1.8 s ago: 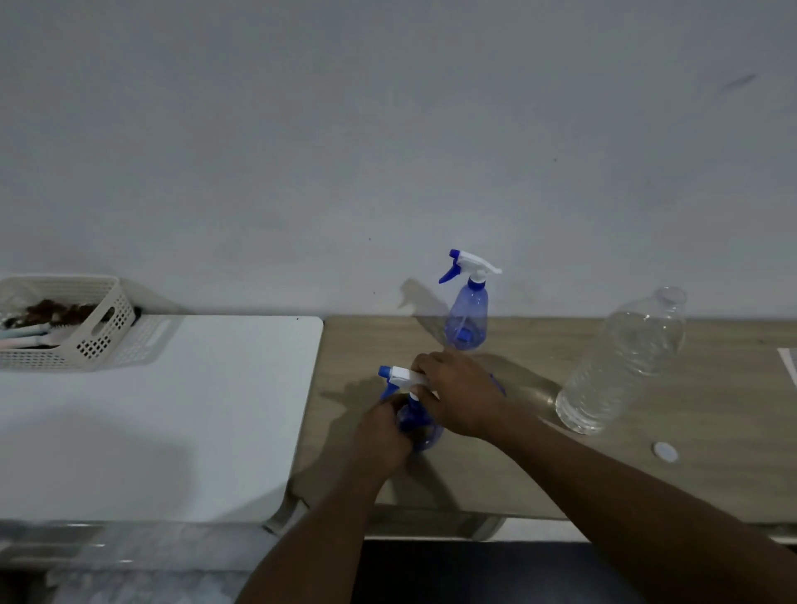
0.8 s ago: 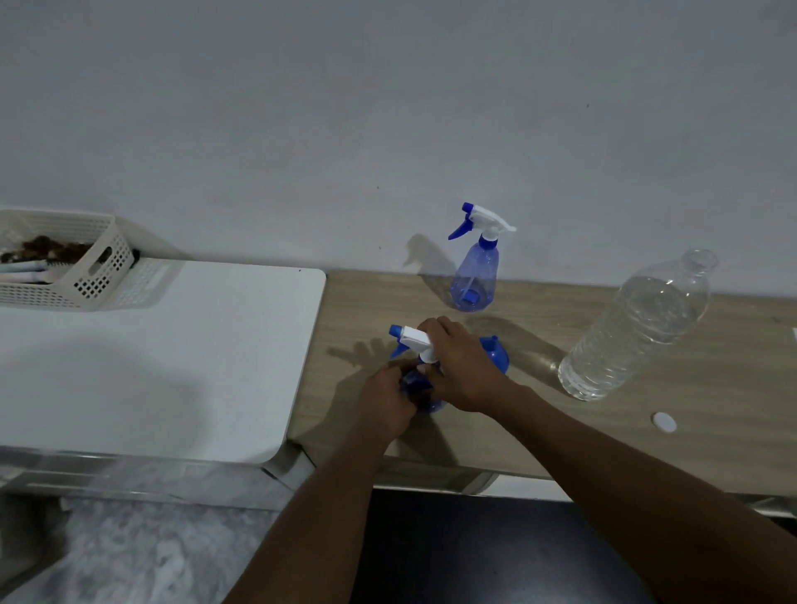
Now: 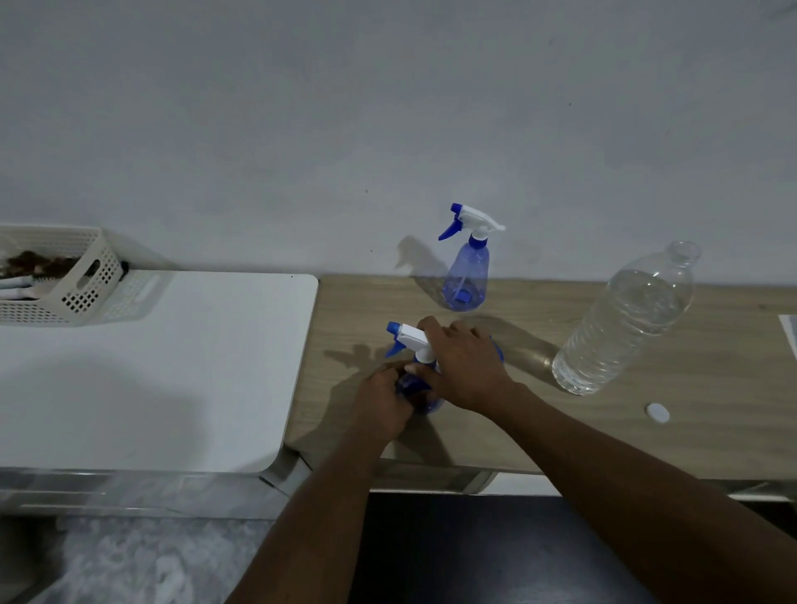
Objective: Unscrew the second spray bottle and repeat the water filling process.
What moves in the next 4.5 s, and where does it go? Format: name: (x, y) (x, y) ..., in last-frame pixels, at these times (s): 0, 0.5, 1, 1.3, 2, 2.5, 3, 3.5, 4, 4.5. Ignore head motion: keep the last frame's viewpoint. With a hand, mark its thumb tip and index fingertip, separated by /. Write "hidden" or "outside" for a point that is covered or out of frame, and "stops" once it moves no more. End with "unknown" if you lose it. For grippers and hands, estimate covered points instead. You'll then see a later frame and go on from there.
round blue spray bottle body: (418, 391) (421, 393) (433, 394) (432, 394) (433, 393) (431, 392) (433, 393) (432, 396) (444, 391) (447, 392)
white and blue trigger spray head: (412, 339) (417, 340) (471, 272) (541, 310) (509, 422) stops
blue plastic funnel: (497, 352) (497, 352) (497, 352) (497, 352) (497, 352) (465, 344) (433, 329) (437, 352) (450, 347) (450, 347)
left hand: (415, 393)/(414, 370) (421, 398)/(417, 375) (448, 404)/(431, 375) (452, 403)/(430, 377) (449, 402)/(427, 376) (447, 403)/(429, 380) (444, 402)/(424, 371) (434, 404)/(429, 377) (458, 399)/(445, 375) (465, 400)/(445, 375)
right hand: (409, 368)/(419, 328) (420, 383)/(419, 333) (468, 301)/(477, 291) (542, 334)/(545, 324) (490, 380)/(503, 340) (457, 355)/(469, 326) (431, 346)/(447, 307) (436, 388)/(452, 339) (593, 337)/(666, 335) (584, 314)/(625, 298)

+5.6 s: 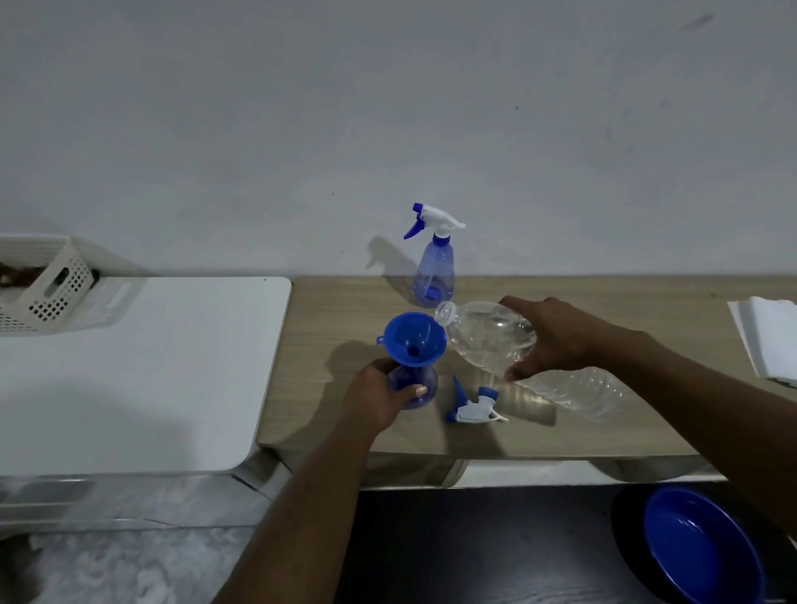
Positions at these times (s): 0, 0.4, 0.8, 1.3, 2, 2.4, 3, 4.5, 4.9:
blue plastic funnel: (415, 340) (415, 340) (415, 340) (415, 340) (415, 340) (415, 340) (415, 340) (407, 331) (405, 326)
large clear water bottle: (529, 355) (531, 353) (531, 351) (530, 346) (535, 344) (534, 331) (560, 306) (553, 301) (553, 301)
right hand: (504, 380)/(494, 307) (509, 374)/(493, 301) (509, 370)/(489, 300) (509, 364)/(487, 298) (513, 362)/(495, 290) (508, 348)/(526, 287) (526, 300)/(585, 277) (394, 361)/(415, 295) (401, 357)/(411, 289)

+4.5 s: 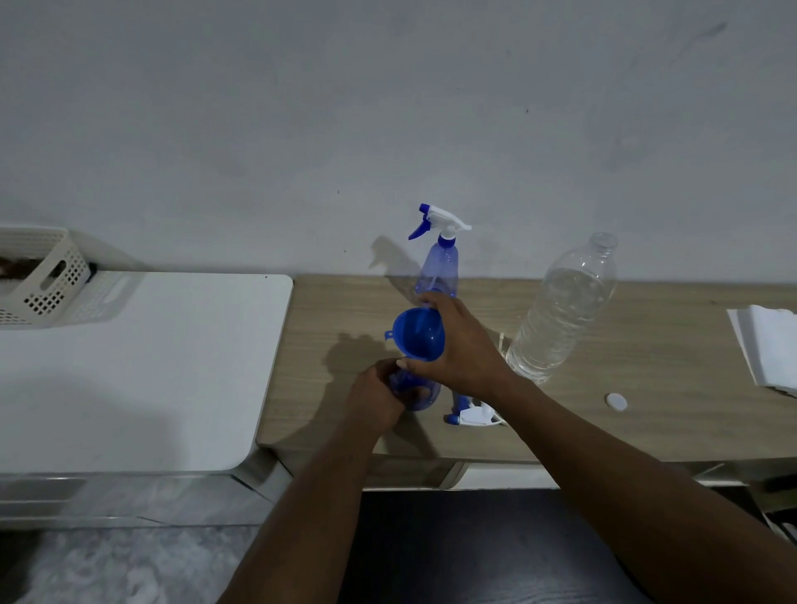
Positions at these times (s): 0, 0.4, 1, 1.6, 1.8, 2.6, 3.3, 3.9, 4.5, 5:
round blue spray bottle body: (416, 389) (416, 386) (400, 381) (397, 378) (399, 378) (400, 379) (401, 380) (399, 386) stops
white and blue trigger spray head: (476, 413) (476, 413) (476, 413) (476, 413) (475, 410) (484, 330) (413, 291) (387, 337) (394, 331) (389, 336)
blue plastic funnel: (418, 334) (419, 330) (446, 341) (436, 363) (379, 343) stops
left hand: (426, 393)/(413, 370) (428, 395)/(414, 368) (415, 388)/(401, 374) (409, 387)/(397, 365) (408, 388)/(399, 366) (414, 389)/(402, 367) (408, 387)/(402, 365) (401, 389)/(397, 365) (402, 392)/(401, 367) (396, 394)/(395, 371)
right hand: (400, 363)/(422, 297) (407, 359)/(418, 291) (439, 350)/(463, 334) (440, 376)/(465, 351) (462, 413)/(476, 382) (484, 332)/(490, 342) (413, 286)/(427, 312) (402, 366)/(392, 334) (395, 353)/(396, 328) (390, 357)/(397, 334)

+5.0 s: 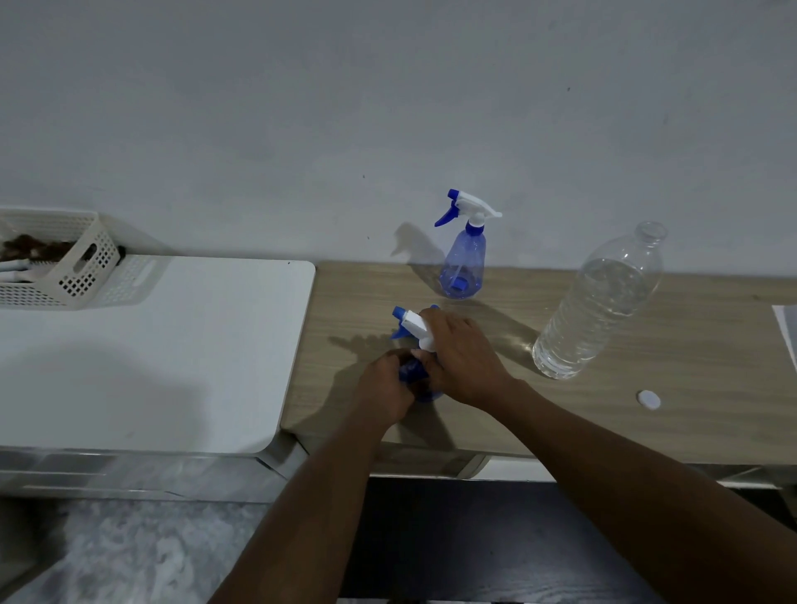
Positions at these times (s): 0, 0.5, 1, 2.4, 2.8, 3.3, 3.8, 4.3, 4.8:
round blue spray bottle body: (420, 377) (422, 379) (423, 380) (520, 448) (509, 458) (566, 440) (518, 370) (406, 251) (400, 284)
white and blue trigger spray head: (416, 326) (422, 323) (420, 325) (459, 369) (443, 383) (521, 356) (488, 288) (408, 184) (388, 235)
left hand: (420, 384)/(419, 361) (412, 383)/(413, 367) (413, 389)/(419, 366) (346, 376)/(336, 373) (349, 391)/(341, 385) (366, 381)/(355, 375) (377, 350)/(368, 346) (370, 257)/(363, 252) (370, 268)/(367, 263)
right hand: (416, 347)/(423, 324) (404, 356)/(429, 323) (411, 351)/(426, 325) (442, 378)/(448, 389) (425, 392)/(432, 401) (500, 361)/(505, 370) (476, 292)/(485, 296) (416, 199)/(422, 190) (405, 243)/(399, 236)

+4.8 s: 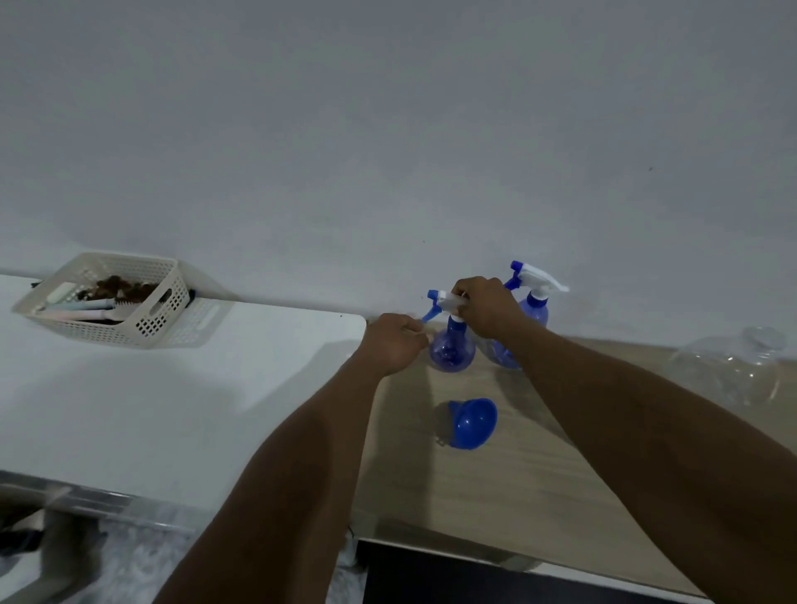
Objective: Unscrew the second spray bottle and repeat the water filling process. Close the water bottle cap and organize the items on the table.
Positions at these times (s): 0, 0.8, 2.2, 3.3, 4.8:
large clear water bottle: (697, 386) (697, 386) (715, 411) (718, 408) (732, 419)
small white bottle cap: hidden hidden (776, 530) outside outside
left hand: (426, 337)/(422, 331) (505, 382)/(503, 378) (728, 463)/(654, 393) (738, 466)/(659, 396) (692, 463)/(630, 391)
right hand: (462, 311)/(457, 303) (556, 365)/(550, 361) (753, 521)/(733, 503) (792, 334)/(774, 312) (739, 334)/(754, 334)

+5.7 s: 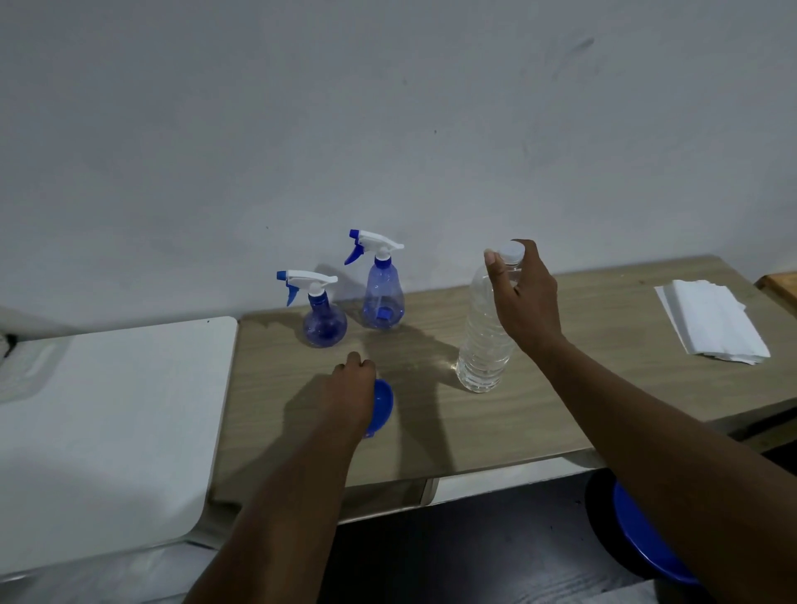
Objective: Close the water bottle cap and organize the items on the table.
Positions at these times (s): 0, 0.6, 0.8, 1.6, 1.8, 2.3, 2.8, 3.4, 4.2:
blue plastic funnel: (377, 405) (378, 382) (384, 384) (396, 397) (395, 396) (424, 359) (446, 295) (446, 296) (453, 295)
large clear water bottle: (491, 321) (491, 321) (492, 321) (493, 322) (491, 321) (511, 305) (503, 236) (491, 240) (496, 241)
small white bottle cap: (512, 250) (517, 252) (518, 252) (519, 252) (518, 251) (543, 225) (522, 168) (504, 175) (511, 171)
left hand: (362, 404)/(363, 376) (402, 402)/(395, 382) (408, 404)/(404, 382) (397, 390)/(393, 369) (390, 386)/(389, 370) (418, 342)/(413, 338) (437, 288)/(436, 285) (442, 287)/(436, 278) (492, 265)/(482, 254)
right hand: (491, 252)/(502, 248) (495, 255)/(505, 252) (497, 255)/(507, 249) (497, 256)/(507, 248) (493, 256)/(506, 249) (504, 265)/(528, 233) (494, 206)/(511, 177) (475, 215)/(498, 178) (544, 234)/(559, 220)

